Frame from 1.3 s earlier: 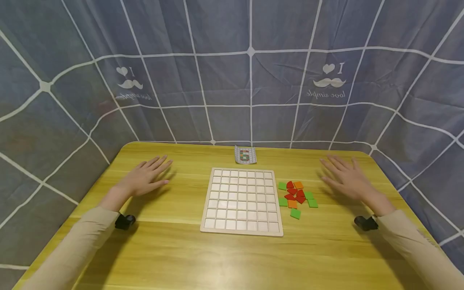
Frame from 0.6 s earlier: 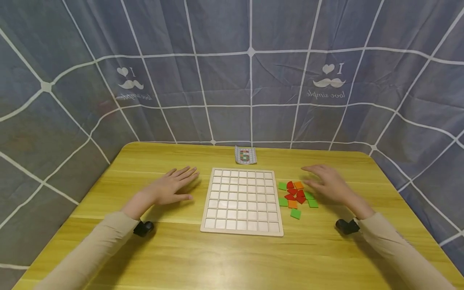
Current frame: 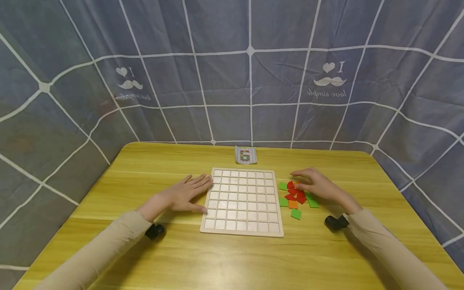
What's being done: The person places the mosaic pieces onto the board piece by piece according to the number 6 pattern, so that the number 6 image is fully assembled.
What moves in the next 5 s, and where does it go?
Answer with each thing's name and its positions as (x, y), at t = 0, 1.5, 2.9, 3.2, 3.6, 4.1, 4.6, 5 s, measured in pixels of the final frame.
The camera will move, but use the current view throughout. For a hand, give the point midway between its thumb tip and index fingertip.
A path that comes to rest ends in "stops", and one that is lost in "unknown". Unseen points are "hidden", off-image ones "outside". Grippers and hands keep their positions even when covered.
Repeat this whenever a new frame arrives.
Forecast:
red quarter-circle mosaic piece: (291, 185) (292, 184) (290, 183) (289, 182) (288, 180) (280, 175) (268, 176) (258, 176)
right hand: (291, 180) (289, 183) (286, 183) (286, 184) (285, 181) (277, 177) (263, 178) (254, 179)

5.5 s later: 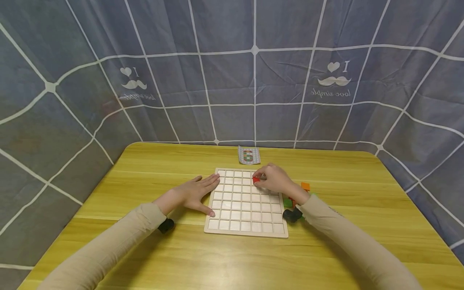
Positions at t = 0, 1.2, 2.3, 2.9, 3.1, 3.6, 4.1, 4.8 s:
right hand: (251, 181) (253, 182) (293, 175) (307, 182) (307, 184) (304, 185) stops

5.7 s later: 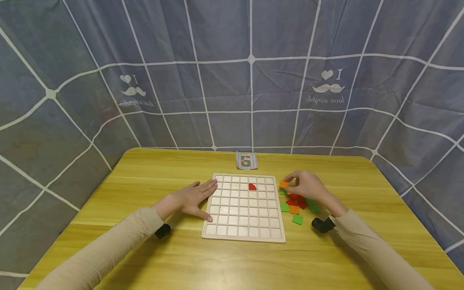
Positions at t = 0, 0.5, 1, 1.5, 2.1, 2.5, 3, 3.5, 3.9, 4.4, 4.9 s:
orange square mosaic piece: (284, 184) (269, 185) (256, 185) (245, 186) stops
right hand: (282, 187) (266, 187) (253, 187) (242, 187) (242, 187) (242, 187) (242, 187) (252, 185) (266, 183) (282, 187) (293, 194)

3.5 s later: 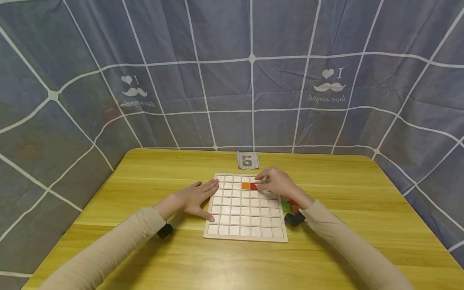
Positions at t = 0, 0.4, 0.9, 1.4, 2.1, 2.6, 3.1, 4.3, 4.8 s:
red quarter-circle mosaic piece: (294, 196) (294, 196) (294, 196) (294, 196) (293, 195) (294, 195) (295, 195) (295, 190) (287, 185)
right hand: (254, 184) (267, 182) (284, 186) (295, 194) (293, 193) (293, 194) (294, 197) (293, 192) (287, 187)

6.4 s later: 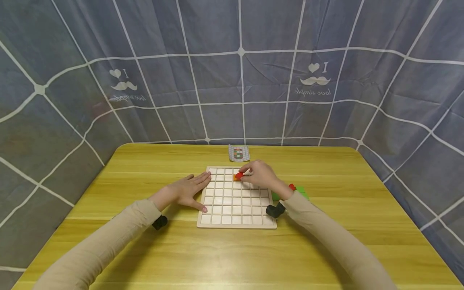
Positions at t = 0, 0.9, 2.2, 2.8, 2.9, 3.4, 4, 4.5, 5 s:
red quarter-circle mosaic piece: (239, 176) (230, 178) stops
right hand: (236, 177) (227, 179) (227, 178) (244, 173) (248, 172) (268, 176) (274, 182) stops

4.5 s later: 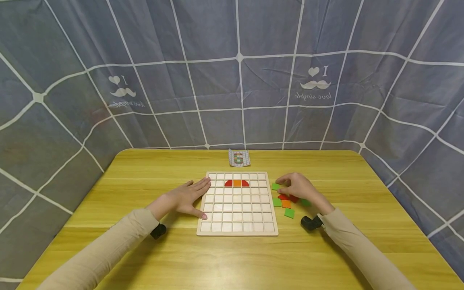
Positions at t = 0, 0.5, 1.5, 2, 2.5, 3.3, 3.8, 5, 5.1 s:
green square mosaic piece: (276, 187) (275, 187) (274, 185) (269, 181) (250, 181) (230, 186) (228, 189) stops
right hand: (274, 188) (275, 188) (274, 186) (267, 183) (248, 183) (227, 188) stops

